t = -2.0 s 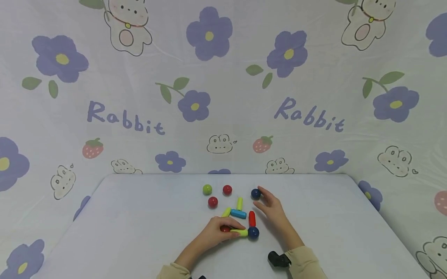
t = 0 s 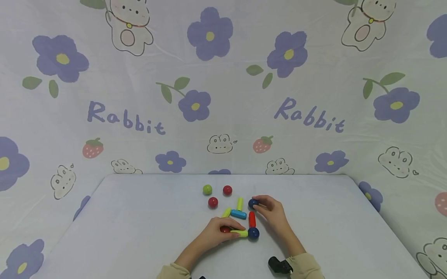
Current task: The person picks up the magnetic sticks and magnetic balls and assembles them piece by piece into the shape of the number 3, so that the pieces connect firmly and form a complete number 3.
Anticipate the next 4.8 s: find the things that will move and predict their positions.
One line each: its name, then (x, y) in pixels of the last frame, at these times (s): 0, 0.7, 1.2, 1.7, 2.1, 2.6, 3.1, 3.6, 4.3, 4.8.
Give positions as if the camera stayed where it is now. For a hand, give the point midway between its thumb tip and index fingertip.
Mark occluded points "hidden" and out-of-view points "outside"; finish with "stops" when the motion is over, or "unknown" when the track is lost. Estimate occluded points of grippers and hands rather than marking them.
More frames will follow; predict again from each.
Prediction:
right hand: (255, 196) (254, 198) (253, 198) (253, 199) (253, 199) (254, 199) (254, 199) (254, 199) (243, 199) (242, 197)

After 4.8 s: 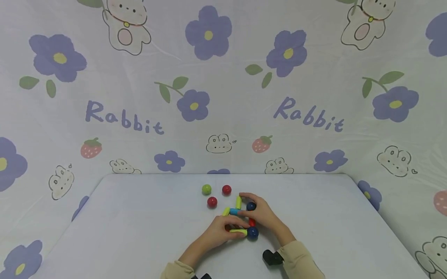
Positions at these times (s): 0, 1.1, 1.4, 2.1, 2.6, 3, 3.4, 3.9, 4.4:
yellow-green magnetic stick: (239, 202) (236, 198) (238, 195) (238, 195) (238, 196) (237, 193) (237, 193) stops
light blue magnetic stick: (235, 212) (236, 204) (235, 202) stops
right hand: (241, 197) (240, 194) (241, 193) (238, 191) (235, 193) (237, 187) stops

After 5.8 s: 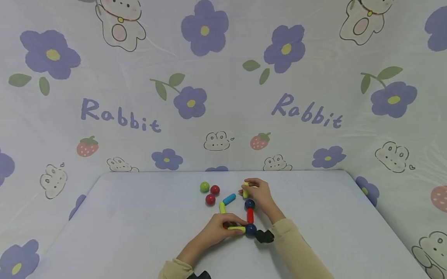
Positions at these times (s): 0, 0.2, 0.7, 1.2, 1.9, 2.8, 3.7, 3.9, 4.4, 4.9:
right hand: (246, 179) (249, 180) (250, 182) (250, 183) (248, 184) (248, 184) (243, 178) (236, 180) (233, 191) (234, 189)

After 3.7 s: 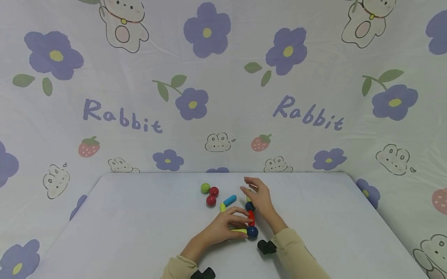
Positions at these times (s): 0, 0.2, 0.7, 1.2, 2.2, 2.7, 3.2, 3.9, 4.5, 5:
dark blue magnetic ball: (253, 232) (253, 232) (253, 232) (253, 232) (251, 233) (247, 232) (247, 234) (244, 235) stops
yellow-green magnetic stick: (240, 230) (240, 230) (240, 230) (240, 230) (238, 231) (233, 231) (234, 233) stops
right hand: (244, 179) (237, 181) (233, 192) (235, 190) (240, 178) (247, 179) (246, 180) (246, 179) (239, 182) (245, 181)

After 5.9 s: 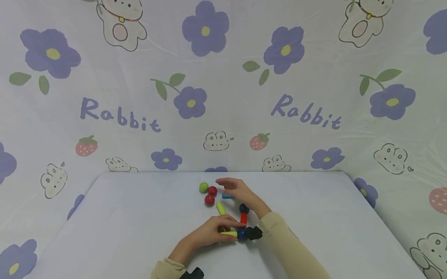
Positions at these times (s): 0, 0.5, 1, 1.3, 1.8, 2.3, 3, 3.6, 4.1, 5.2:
red magnetic ball: (212, 191) (212, 191) (213, 191) (216, 192) (219, 193) (220, 193) (229, 183) (231, 181) (236, 176) (239, 186)
right hand: (224, 181) (220, 184) (219, 186) (220, 187) (222, 187) (225, 188) (231, 179) (233, 177) (238, 173) (241, 180)

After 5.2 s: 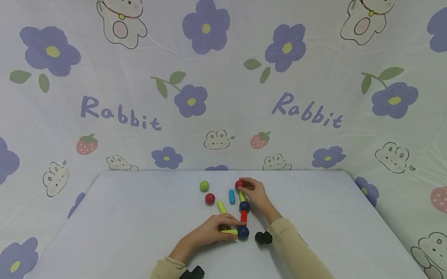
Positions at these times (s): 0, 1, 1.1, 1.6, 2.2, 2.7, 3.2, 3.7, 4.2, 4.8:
left hand: (244, 223) (244, 212) (244, 209) (247, 208) (247, 206) (247, 200) (248, 201) (248, 200) (235, 224) (237, 222)

